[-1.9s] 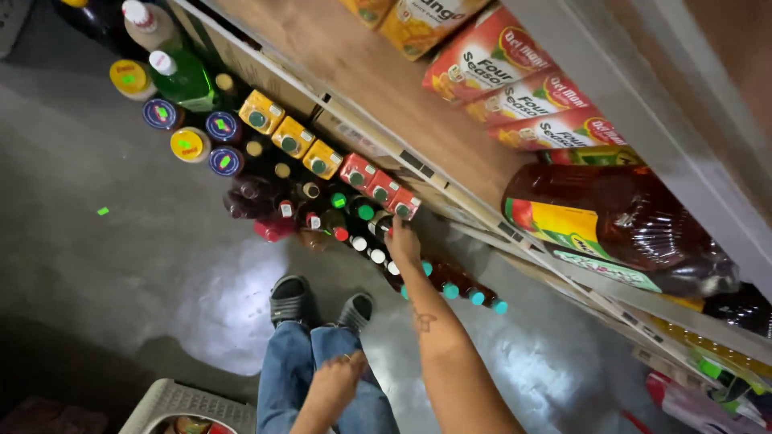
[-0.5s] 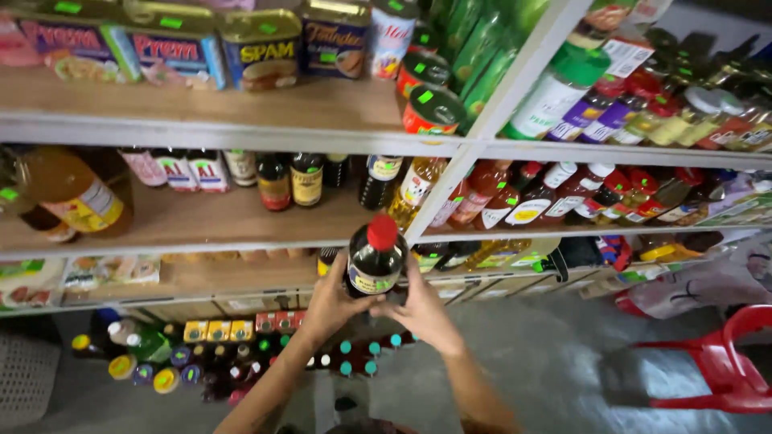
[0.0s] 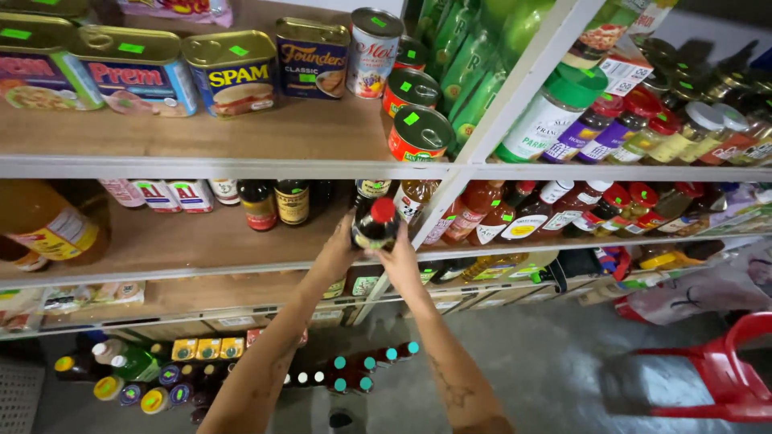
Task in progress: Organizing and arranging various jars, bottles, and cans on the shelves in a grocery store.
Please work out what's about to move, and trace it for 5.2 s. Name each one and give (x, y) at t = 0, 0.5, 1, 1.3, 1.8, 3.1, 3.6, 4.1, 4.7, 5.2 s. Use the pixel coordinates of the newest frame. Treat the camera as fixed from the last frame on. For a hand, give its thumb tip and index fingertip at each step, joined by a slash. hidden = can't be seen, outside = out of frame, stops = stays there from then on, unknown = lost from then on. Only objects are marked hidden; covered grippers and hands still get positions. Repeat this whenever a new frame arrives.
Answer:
dark sauce bottle with red cap: (375, 225) (375, 212) (375, 214) (374, 216) (368, 209) (362, 203) (364, 213) (364, 225) (374, 219) (367, 221)
left hand: (370, 251)/(355, 207) (375, 242)/(354, 202) (371, 251)/(351, 211) (370, 251)/(350, 210) (394, 241)/(389, 220) (369, 232)/(341, 199) (353, 217)/(334, 196) (348, 192)/(354, 190) (344, 200)/(325, 199) (339, 204)/(335, 201)
right hand: (372, 249)/(396, 216) (370, 253)/(392, 227) (368, 275)/(381, 243) (369, 276)/(382, 241) (461, 207)/(462, 196) (430, 187)/(426, 188) (452, 202)/(448, 198) (356, 256)/(370, 243) (364, 260)/(378, 244) (364, 264)/(376, 249)

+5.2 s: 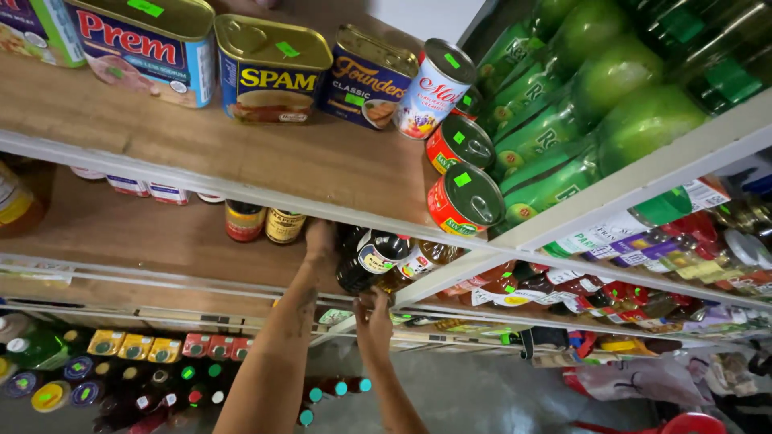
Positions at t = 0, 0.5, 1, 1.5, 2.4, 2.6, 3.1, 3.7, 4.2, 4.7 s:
dark sauce bottle with green cap: hidden hidden (212, 360) (212, 360) (225, 358) (217, 359) (216, 375) (322, 290) (344, 250) (345, 250)
left hand: (336, 219)/(332, 215) (336, 225)/(321, 211) (264, 300)/(262, 282) outside outside outside/(253, 429) (223, 411)/(192, 371) (327, 308)/(314, 266) (343, 271)/(330, 236) (335, 269)/(320, 247)
right hand: (356, 301)/(373, 286) (359, 295)/(374, 283) (347, 341)/(354, 324) (250, 411)/(256, 406) (236, 358)/(231, 346) (236, 361)/(231, 344) (245, 376)/(253, 354) (330, 293)/(341, 269) (337, 296)/(347, 274) (334, 298)/(347, 268)

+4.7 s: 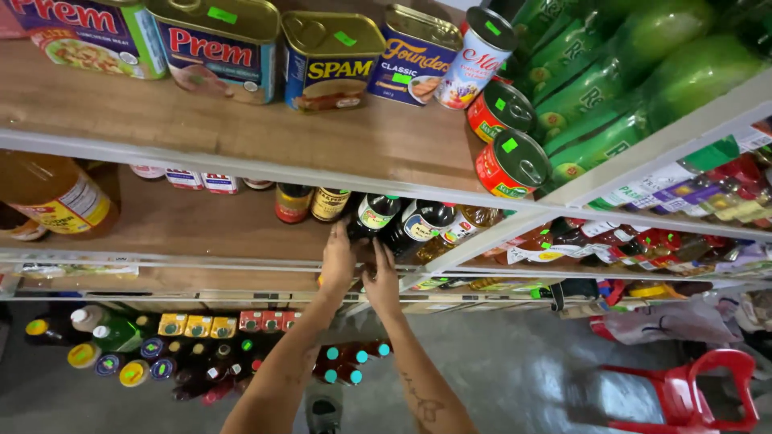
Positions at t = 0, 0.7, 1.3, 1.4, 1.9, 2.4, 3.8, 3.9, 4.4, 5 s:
dark sauce bottle with green cap: (374, 216) (370, 213) (370, 212) (370, 211) (367, 191) stops
dark sauce bottle with green cap: (247, 347) (247, 347) (247, 347) (247, 347) (247, 347) (247, 347) (307, 346) (326, 335) (375, 245) (380, 214)
left hand: (363, 238)/(346, 216) (355, 236)/(346, 225) (355, 235)/(346, 225) (356, 235)/(345, 225) (334, 318)/(331, 315) (285, 410)/(293, 419) (304, 371)/(282, 328) (325, 358)/(304, 311) (387, 273)/(368, 225) (392, 243)/(365, 205)
right hand: (365, 267)/(376, 235) (364, 264)/(370, 234) (363, 264)/(369, 233) (363, 263)/(369, 233) (340, 309)/(339, 295) (254, 355)/(259, 352) (320, 355)/(330, 334) (338, 342)/(351, 329) (413, 250)/(403, 241) (387, 255)/(391, 247)

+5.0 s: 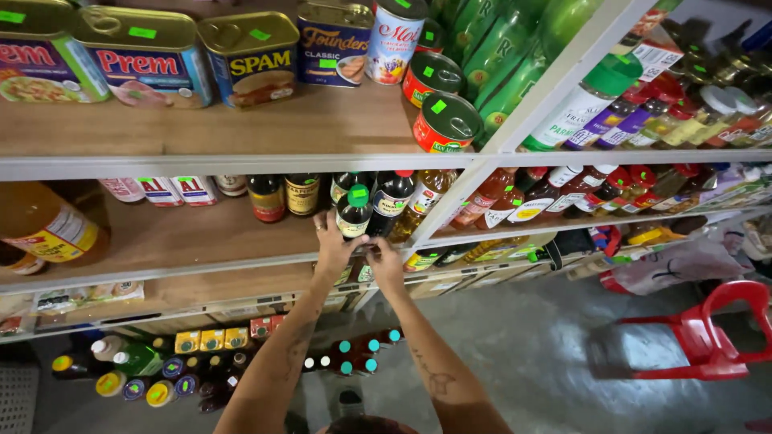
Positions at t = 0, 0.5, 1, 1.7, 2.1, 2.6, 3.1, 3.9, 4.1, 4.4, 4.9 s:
dark sauce bottle with red cap: (390, 200) (386, 197) (382, 206) (381, 216) (372, 212) stops
dark sauce bottle with green cap: (353, 213) (352, 217) (352, 219) (351, 217) (350, 216) (351, 218) (348, 213) (346, 217) (345, 216) (360, 235) (360, 235)
Worcestershire sauce bottle with tan label: (302, 194) (302, 194) (302, 194) (302, 194) (302, 194) (302, 194) (302, 194) (311, 195) (312, 194) (312, 200) (353, 203)
left hand: (368, 238)/(336, 207) (359, 247)/(332, 215) (357, 249)/(330, 217) (357, 248)/(326, 216) (357, 247)/(320, 213) (356, 252)/(319, 213) (316, 237)/(296, 216) (311, 181)/(300, 183) (311, 180)/(302, 183) (305, 182)/(300, 175) (346, 364)/(335, 339)
right hand: (367, 250)/(369, 242) (388, 194)/(419, 170) (391, 178)/(415, 172) (392, 183)/(415, 173) (391, 216)/(411, 198) (345, 267)/(361, 239) (345, 264)/(352, 241) (341, 255)/(359, 235) (340, 254)/(358, 233) (345, 258)/(360, 231) (338, 345)/(310, 353)

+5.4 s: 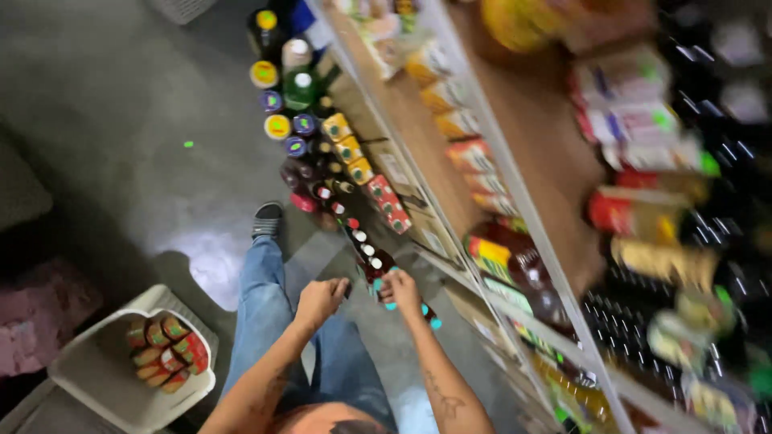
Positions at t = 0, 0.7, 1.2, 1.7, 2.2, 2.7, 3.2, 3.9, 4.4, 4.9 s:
Worcestershire sauce bottle with tan label: (341, 186) (362, 187) (382, 193) (487, 317) (765, 402) (738, 326) (723, 318) (687, 312) stops
small dark bottle with red and yellow label: (639, 215) (639, 215) (639, 215) (639, 215) (639, 215) (639, 215) (639, 215) (658, 231) (665, 235) (655, 244)
left hand: (348, 282)/(338, 293) (335, 279)/(342, 286) (334, 263)/(337, 264) (435, 320)/(480, 269) (650, 384)/(732, 341) (659, 329)/(710, 281) (661, 324)/(707, 281) (644, 259)/(665, 205) (645, 256)/(680, 213) (649, 235)/(654, 193)
right hand: (391, 272)/(383, 278) (366, 192)/(378, 191) (392, 206)/(399, 207) (534, 351)/(514, 351) outside outside outside (729, 365)/(750, 359) (608, 309)/(623, 300) (651, 303)/(680, 296)

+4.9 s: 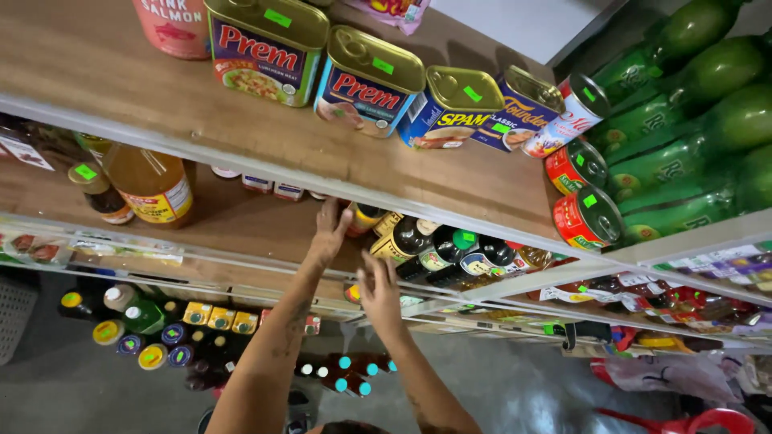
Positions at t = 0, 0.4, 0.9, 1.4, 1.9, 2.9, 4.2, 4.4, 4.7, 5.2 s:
Worcestershire sauce bottle with tan label: (399, 241) (382, 248) (380, 251) (389, 246) (389, 246) (414, 225) (426, 246) (423, 245) (418, 243) (423, 238)
small dark bottle with red and yellow label: (361, 218) (354, 221) (356, 221) (358, 223) (385, 210) stops
left hand: (353, 218)/(334, 193) (333, 206)/(330, 191) (342, 204)/(339, 192) (343, 203)/(347, 198) (361, 235)/(350, 214) (403, 256)/(390, 222) (416, 196)/(417, 191) (411, 190)/(411, 182) (426, 182)/(426, 168) (402, 210)/(400, 195)
right hand: (360, 270)/(365, 253) (378, 224)/(388, 202) (374, 224)/(384, 202) (385, 266)/(398, 237) (479, 271)/(493, 255) (468, 271)/(478, 259) (451, 247)/(462, 235) (437, 230)/(461, 213) (433, 225)/(449, 214) (442, 261)/(457, 243)

